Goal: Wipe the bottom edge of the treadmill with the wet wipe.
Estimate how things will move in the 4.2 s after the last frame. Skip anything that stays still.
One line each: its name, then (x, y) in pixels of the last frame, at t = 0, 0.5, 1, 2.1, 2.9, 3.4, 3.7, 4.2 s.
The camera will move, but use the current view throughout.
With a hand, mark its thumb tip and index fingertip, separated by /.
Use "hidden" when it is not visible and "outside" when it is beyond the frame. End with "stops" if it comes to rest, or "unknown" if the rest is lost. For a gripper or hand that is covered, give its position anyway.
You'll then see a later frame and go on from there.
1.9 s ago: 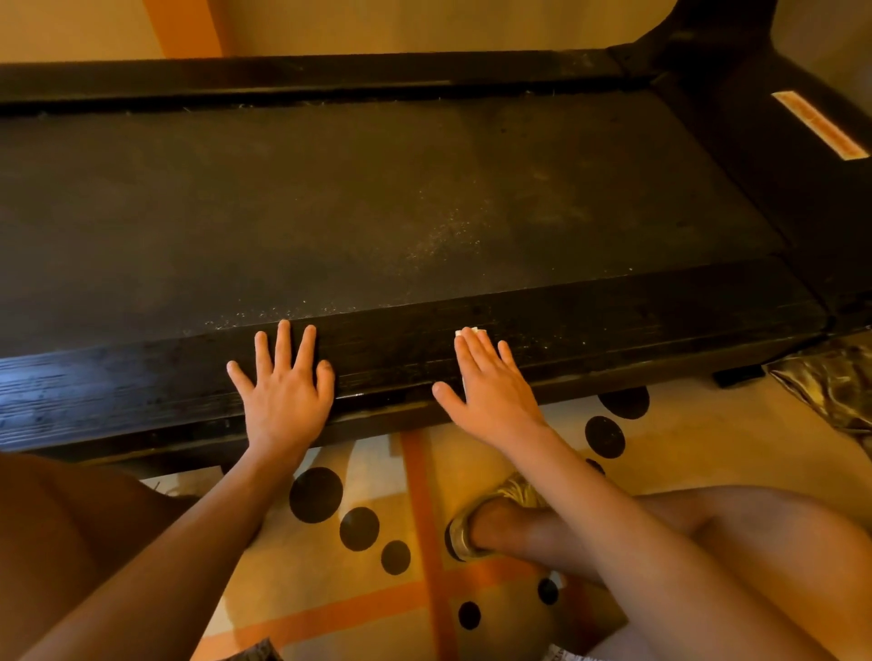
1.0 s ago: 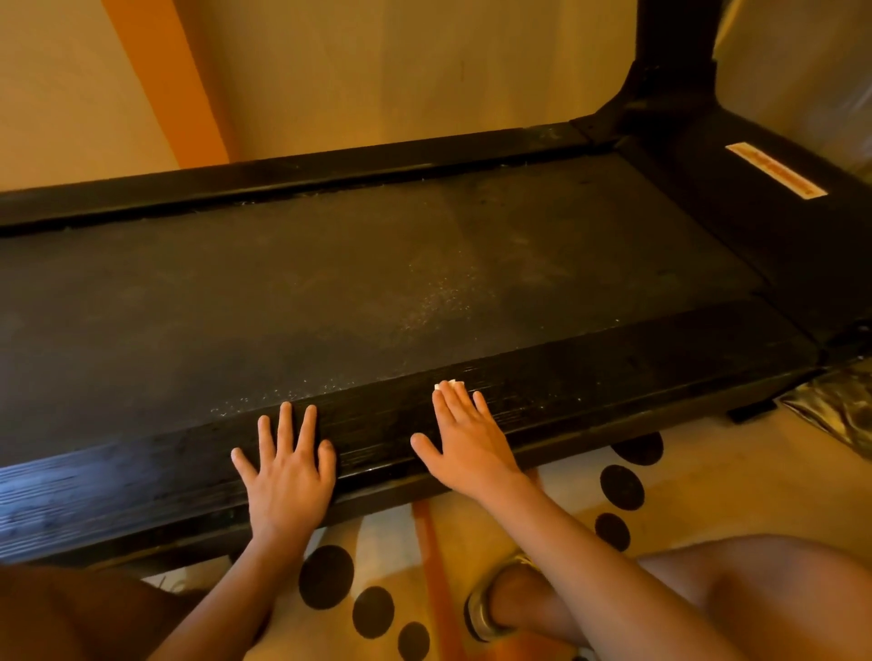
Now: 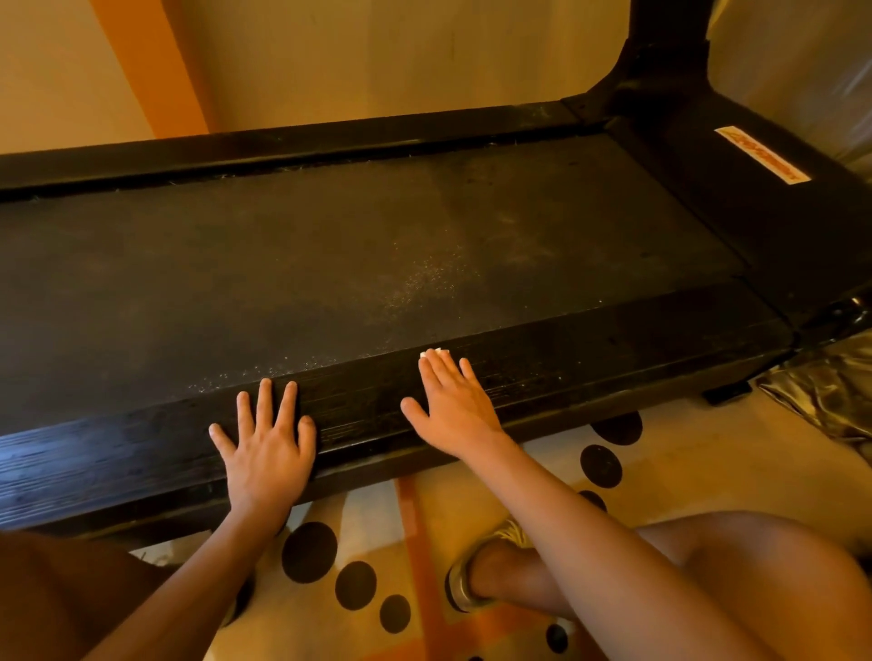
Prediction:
white wet wipe: (435, 354) (446, 365) (473, 368) (446, 384) (463, 333) (464, 331) (477, 359) (477, 351)
left hand: (304, 418)/(288, 383) (304, 418)/(288, 384) (305, 418)/(288, 384) (390, 385)/(375, 358) stops
right hand: (407, 392)/(424, 350) (417, 407)/(436, 363) (439, 410)/(461, 366) (423, 422)/(434, 382) (436, 372)/(455, 335) (434, 371)/(455, 335) (450, 406)/(469, 361) (447, 393)/(468, 351)

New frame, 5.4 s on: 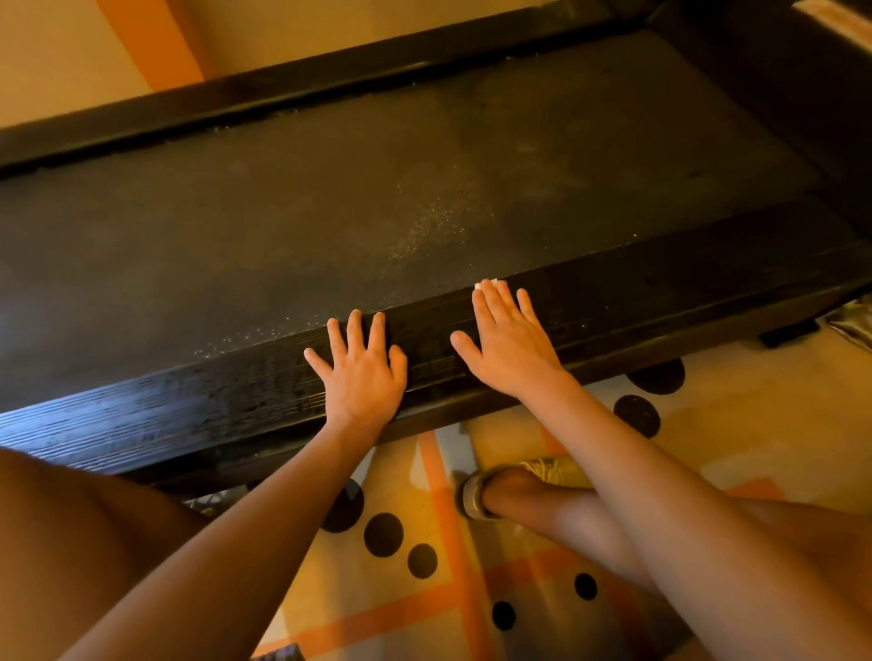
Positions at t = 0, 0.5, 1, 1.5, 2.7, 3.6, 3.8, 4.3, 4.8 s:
white wet wipe: (488, 285) (489, 285) (497, 290) (497, 278) (506, 291) (507, 273) (482, 285) (491, 290) (499, 298)
left hand: (394, 344)/(377, 313) (404, 336)/(378, 322) (408, 332)/(382, 305) stops
right hand: (456, 332)/(478, 288) (457, 330)/(478, 287) (466, 332)/(487, 289) (467, 316)/(488, 277) (482, 340)/(497, 296) (466, 306)/(492, 275) (452, 320)/(476, 282) (461, 324)/(483, 287) (479, 333)/(490, 296)

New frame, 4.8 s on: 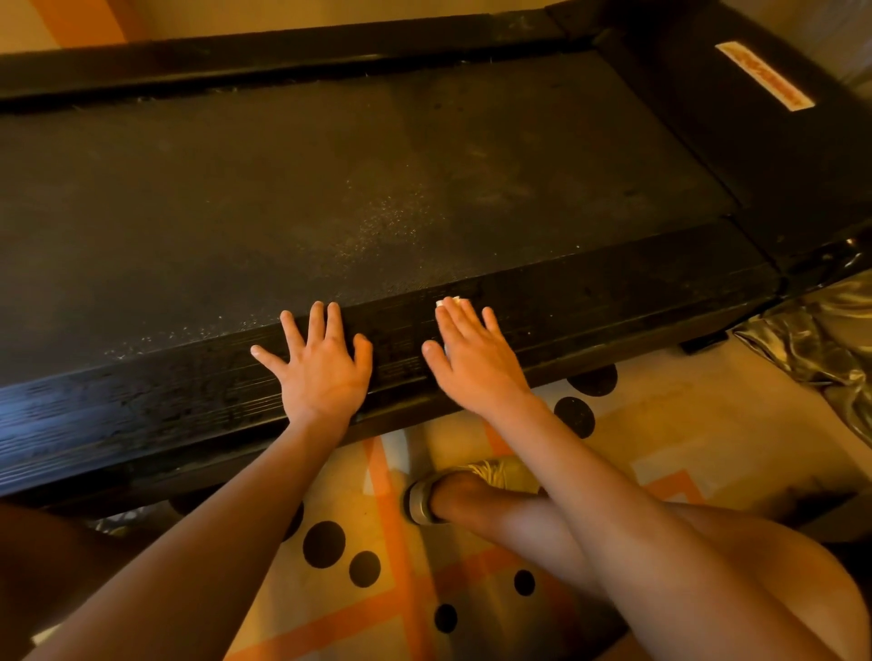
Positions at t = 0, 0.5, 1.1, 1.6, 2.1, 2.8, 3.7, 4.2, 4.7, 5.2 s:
white wet wipe: (450, 303) (472, 301) (420, 341) (447, 337) (445, 330) (484, 277) (472, 304) (480, 314) (453, 344) (458, 344)
right hand: (429, 337)/(442, 300) (437, 341)/(458, 303) (399, 391)/(412, 340) (430, 384)/(443, 334) (420, 372)/(434, 328) (455, 304)/(475, 275) (441, 348)/(463, 304) (445, 370)/(468, 318) (427, 407)/(445, 345) (428, 399)/(450, 343)

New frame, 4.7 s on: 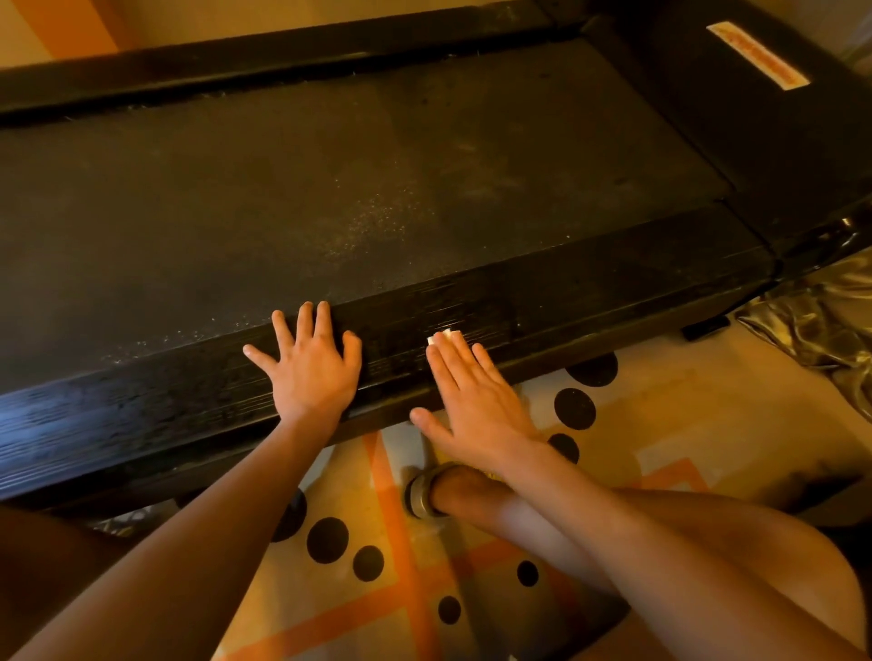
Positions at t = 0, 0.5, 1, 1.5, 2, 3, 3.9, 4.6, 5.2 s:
white wet wipe: (441, 337) (447, 337) (481, 336) (466, 318) (464, 320) hidden hidden (475, 302) (480, 289)
left hand: (349, 329)/(322, 301) (349, 330)/(322, 302) (350, 328)/(323, 300) (348, 329)/(321, 300) (349, 328)/(322, 300) (348, 329)/(321, 301) (345, 330)/(320, 302) (381, 329)/(361, 300) (398, 316)/(374, 290)
right hand: (417, 401)/(434, 338) (418, 392)/(439, 336) (482, 331)/(464, 297) (446, 339)/(454, 305) (442, 351)/(455, 310) (449, 333)/(471, 291) (446, 309)/(467, 269) (457, 345)/(472, 296) (464, 328)/(474, 282)

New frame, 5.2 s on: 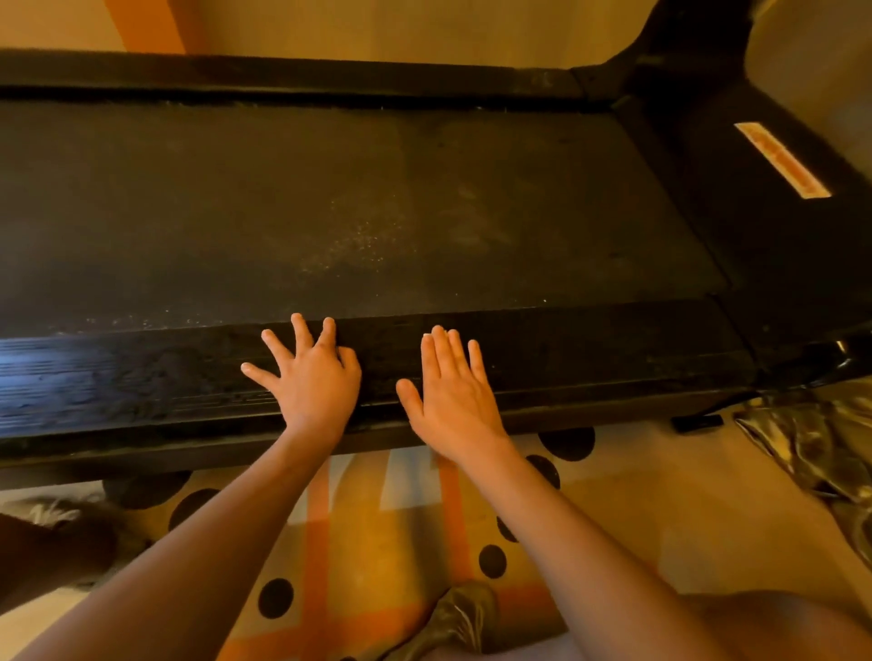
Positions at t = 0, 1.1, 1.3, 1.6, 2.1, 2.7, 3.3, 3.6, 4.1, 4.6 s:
white wet wipe: (431, 337) (430, 324) (430, 322) (443, 314) (463, 332) (460, 326) (464, 333) (463, 316) (468, 314) (472, 316)
left hand: (342, 347)/(327, 315) (360, 357)/(345, 319) stops
right hand: (403, 373)/(429, 329) (397, 360)/(428, 316) (396, 364)/(429, 319) (408, 348)/(441, 310) (399, 367)/(432, 326) (413, 363)/(449, 323) (422, 377)/(452, 335) (424, 352)/(452, 314) (433, 352)/(458, 314) (434, 358)/(460, 319)

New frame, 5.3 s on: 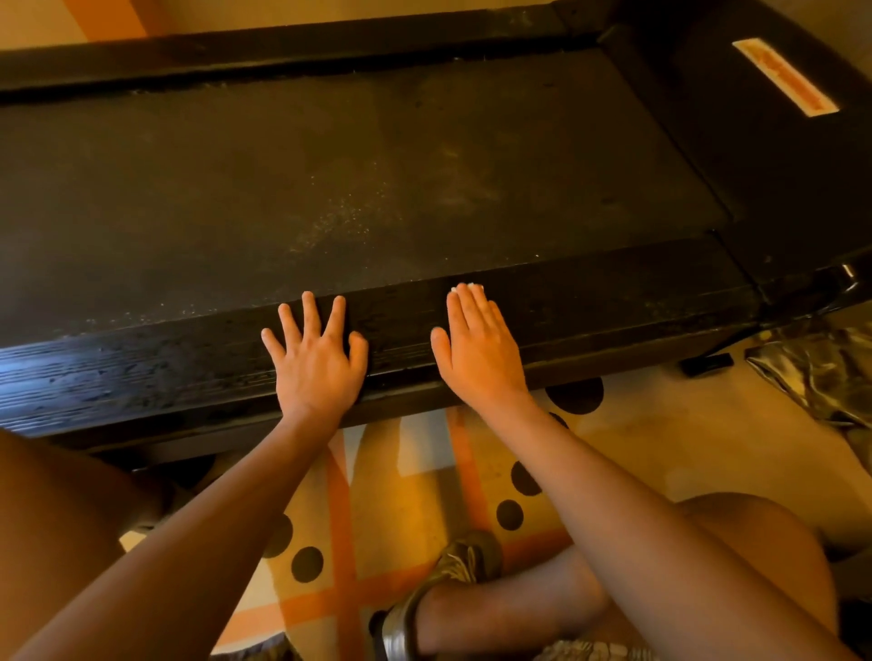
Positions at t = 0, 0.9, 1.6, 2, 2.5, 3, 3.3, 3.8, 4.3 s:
white wet wipe: (466, 289) (467, 284) (470, 309) (475, 277) (481, 278) (481, 288) (491, 286) (491, 286) (491, 276)
right hand: (437, 326)/(453, 292) (436, 323)/(457, 282) (438, 355)/(459, 309) (448, 318)/(465, 279) (448, 317)/(468, 280) (453, 330)/(468, 291) (465, 319)/(479, 282) (462, 316)/(478, 281) (463, 303)/(477, 273)

